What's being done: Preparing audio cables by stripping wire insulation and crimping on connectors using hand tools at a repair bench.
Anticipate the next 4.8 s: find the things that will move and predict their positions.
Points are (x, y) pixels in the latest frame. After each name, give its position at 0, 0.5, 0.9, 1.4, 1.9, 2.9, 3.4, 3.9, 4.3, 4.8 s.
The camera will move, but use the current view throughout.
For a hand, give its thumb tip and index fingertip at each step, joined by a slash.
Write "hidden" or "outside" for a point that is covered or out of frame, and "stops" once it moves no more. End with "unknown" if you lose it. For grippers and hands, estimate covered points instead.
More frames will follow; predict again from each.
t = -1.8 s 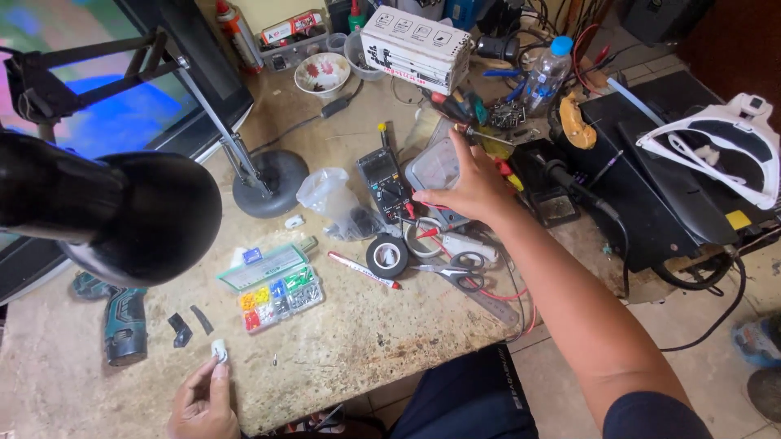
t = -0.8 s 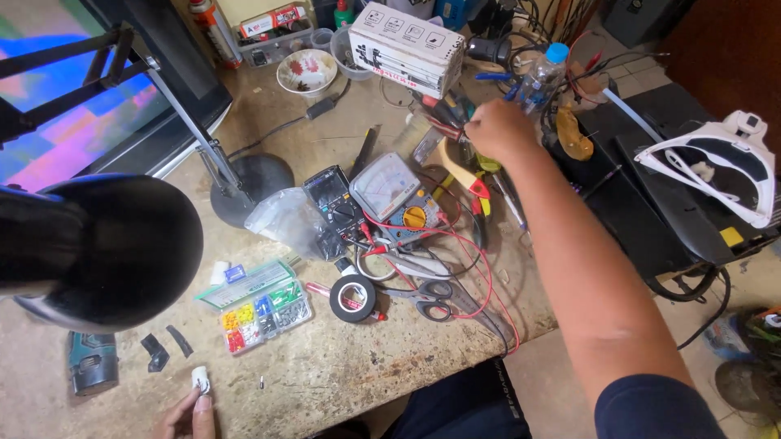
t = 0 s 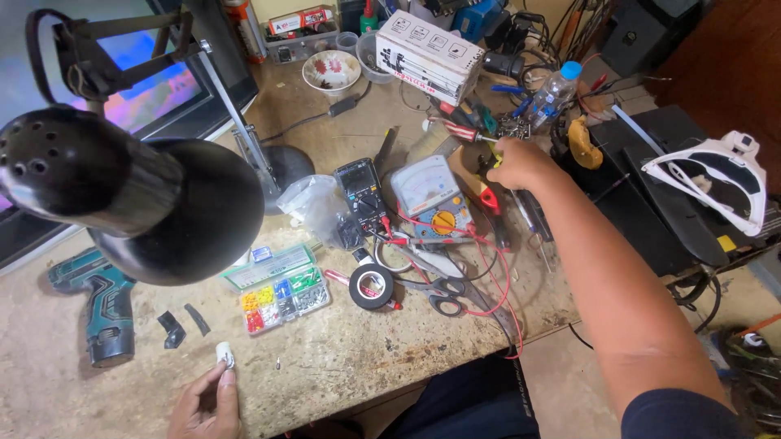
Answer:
grey analog multimeter: (432, 199) (432, 199) (432, 199) (432, 199) (432, 199) (432, 199) (432, 199) (432, 199) (430, 177) (402, 143)
blue flush cutters: (510, 93) (510, 93) (510, 93) (510, 93) hidden hidden (541, 81) (492, 222) stops
yellow-handled pliers: (494, 165) (503, 180) (504, 224) (507, 248) stops
left hand: (229, 373)/(221, 362) (233, 375)/(227, 363) (238, 377)/(230, 362) (243, 374)/(236, 364) (240, 384)/(237, 373) (241, 378)/(238, 368) (237, 367)/(235, 361) (246, 372)/(242, 362) (246, 374)/(241, 364) (243, 367)/(237, 360)
right hand: (491, 173)/(499, 145) (519, 171)/(510, 146) (521, 202)/(519, 194) (510, 186)/(516, 192) (496, 90)/(500, 98) (502, 84)/(509, 80) (558, 57)/(552, 61) (479, 183)/(491, 173) (431, 129)/(423, 151) (418, 102)/(423, 103)

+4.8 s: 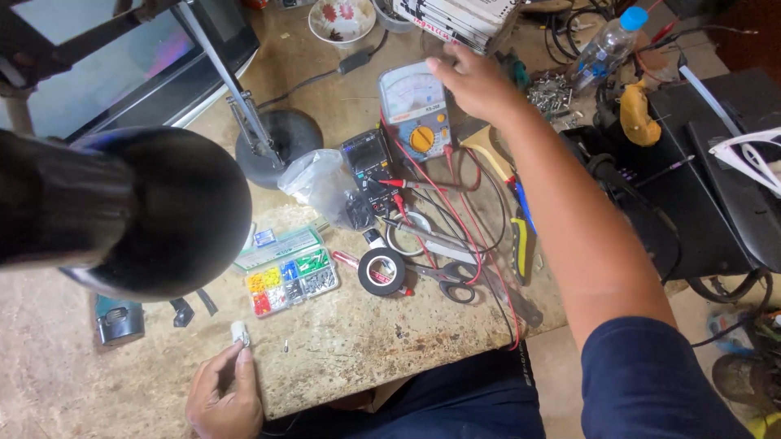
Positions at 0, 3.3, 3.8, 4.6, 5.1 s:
green-handled crimping pliers: hidden outside outside outside (522, 189)
right hand: (435, 64)/(441, 63) outside outside outside (519, 232)/(550, 182)

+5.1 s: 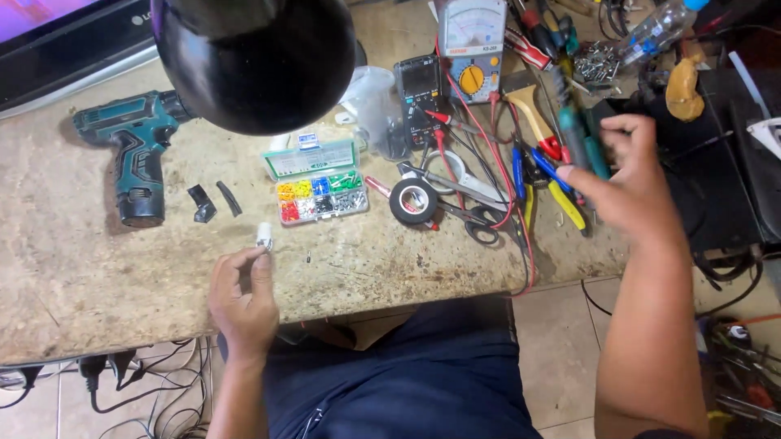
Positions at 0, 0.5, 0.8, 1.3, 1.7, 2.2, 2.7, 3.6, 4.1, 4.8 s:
black digital multimeter: (420, 99) (420, 99) (420, 99) (420, 99) (420, 99) (420, 99) (391, 54) (397, 78) stops
black electrical tape roll: (414, 201) (414, 201) (405, 172) (425, 122) (577, 163) hidden hidden (754, 87) stops
green-handled crimping pliers: (576, 128) (541, 175) stops
right hand: (562, 173)/(603, 126) (439, 226)/(443, 190) (394, 199)/(403, 177) (410, 153)/(420, 139) (578, 179)/(565, 161) (704, 72)/(762, 61) (369, 110)/(380, 74) (461, 205)/(472, 179) (465, 179)/(469, 161) (547, 181)/(541, 175)

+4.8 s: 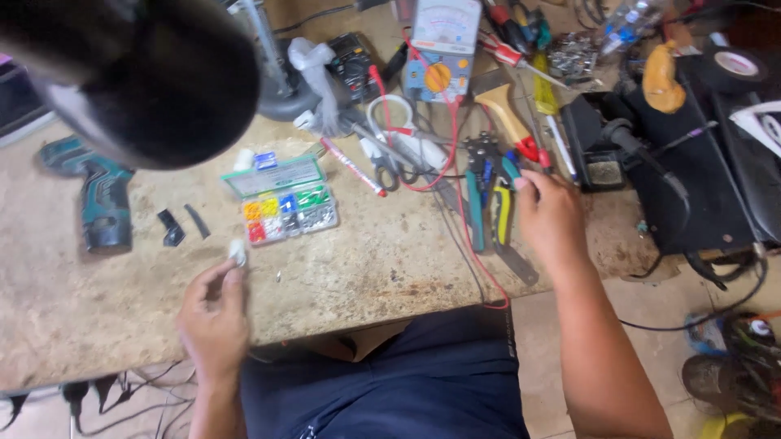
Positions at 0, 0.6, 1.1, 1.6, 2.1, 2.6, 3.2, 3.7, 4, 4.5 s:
white connector with cable: (238, 252) (240, 261) (253, 267) (257, 277) (274, 277) (282, 290) (297, 293) (312, 301) (328, 308) (309, 295)
blue flush cutters: (503, 168) (533, 147) (583, 116) (549, 146) (358, 283) (320, 290) (341, 294) (418, 246) (426, 243) (426, 243)
left hand: (235, 274)/(232, 262) (253, 288)/(244, 278) (259, 293)/(253, 286) (257, 296)/(252, 288) (261, 298)/(263, 279) (269, 303)/(270, 283) (284, 303)/(287, 287) (303, 312)/(303, 297) (322, 319)/(313, 319) (316, 316)/(308, 312)
right hand: (523, 181)/(519, 173) (538, 153)/(543, 141) (587, 125)/(576, 144) (594, 168)/(580, 169) (346, 309)/(331, 270) (307, 311)/(300, 286) (322, 311)/(314, 301) (402, 263)/(410, 227) (351, 301)/(342, 289) (318, 319)/(320, 317)

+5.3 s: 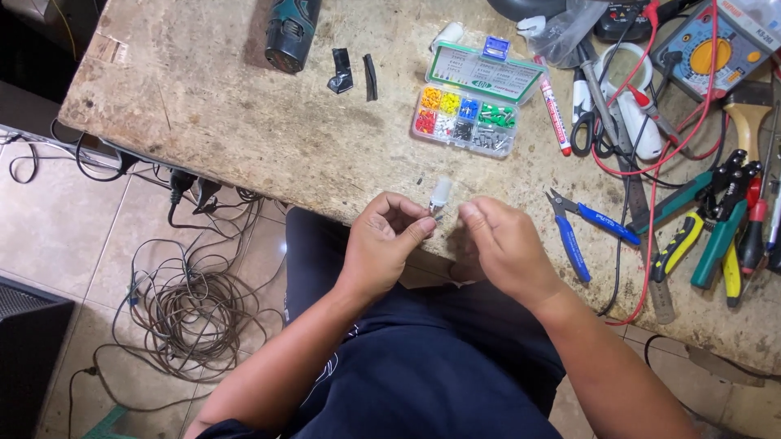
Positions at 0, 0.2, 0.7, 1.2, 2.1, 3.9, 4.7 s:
white connector with cable: (439, 195) (425, 188) (410, 207) (408, 185) (429, 194) (364, 222) (370, 217)
thin silver pointed tool: (775, 213) (775, 213) (775, 213) (775, 213) (775, 213) (510, 222) (404, 226)
left hand: (431, 219)/(417, 213) (420, 212)/(403, 204) (408, 243)/(396, 215) (395, 218)/(377, 192) (420, 235)/(414, 224) (381, 237)/(378, 237) (379, 238)/(377, 237)
right hand: (467, 204)/(461, 228) (450, 213)/(452, 194) (417, 217)/(421, 218) (460, 181)/(457, 194) (445, 211)/(445, 216) (533, 233)/(529, 219) (429, 232)/(423, 230)

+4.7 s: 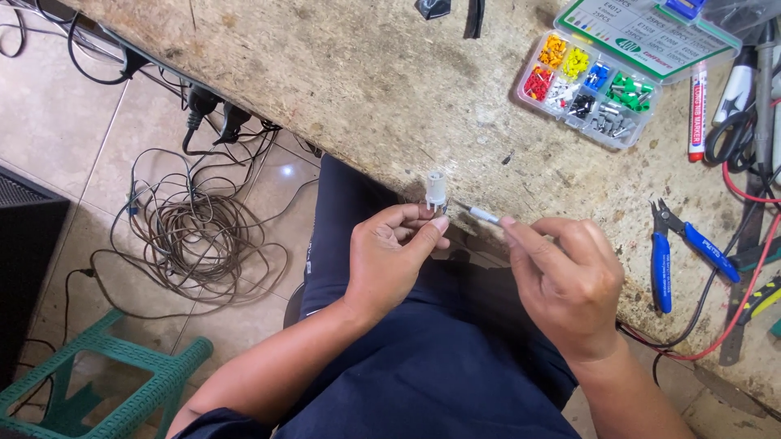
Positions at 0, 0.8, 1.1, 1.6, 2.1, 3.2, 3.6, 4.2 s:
white connector with cable: (436, 191) (442, 193) (441, 190) (447, 193) (477, 228) (524, 89) (528, 94) (530, 95)
thin silver pointed tool: (491, 218) (484, 225) (500, 210) (541, 193) (569, 204) stops
small dark wire ferrule: (506, 159) (506, 159) (506, 159) (506, 159) (506, 159) (547, 127) (538, 133) (531, 136)
left hand: (445, 220)/(439, 215) (442, 221)/(439, 215) (442, 220)/(438, 213) (451, 235)/(450, 231) (467, 261)/(462, 258) (509, 121)/(509, 130) (507, 126)/(509, 135) (506, 129)/(511, 138)
right hand: (513, 228)/(506, 224) (510, 230)/(505, 227) (517, 225)/(512, 218) (545, 211)/(552, 199) (489, 259)/(491, 254) (554, 131)/(553, 126) (543, 135)/(559, 110) (539, 139)/(545, 125)

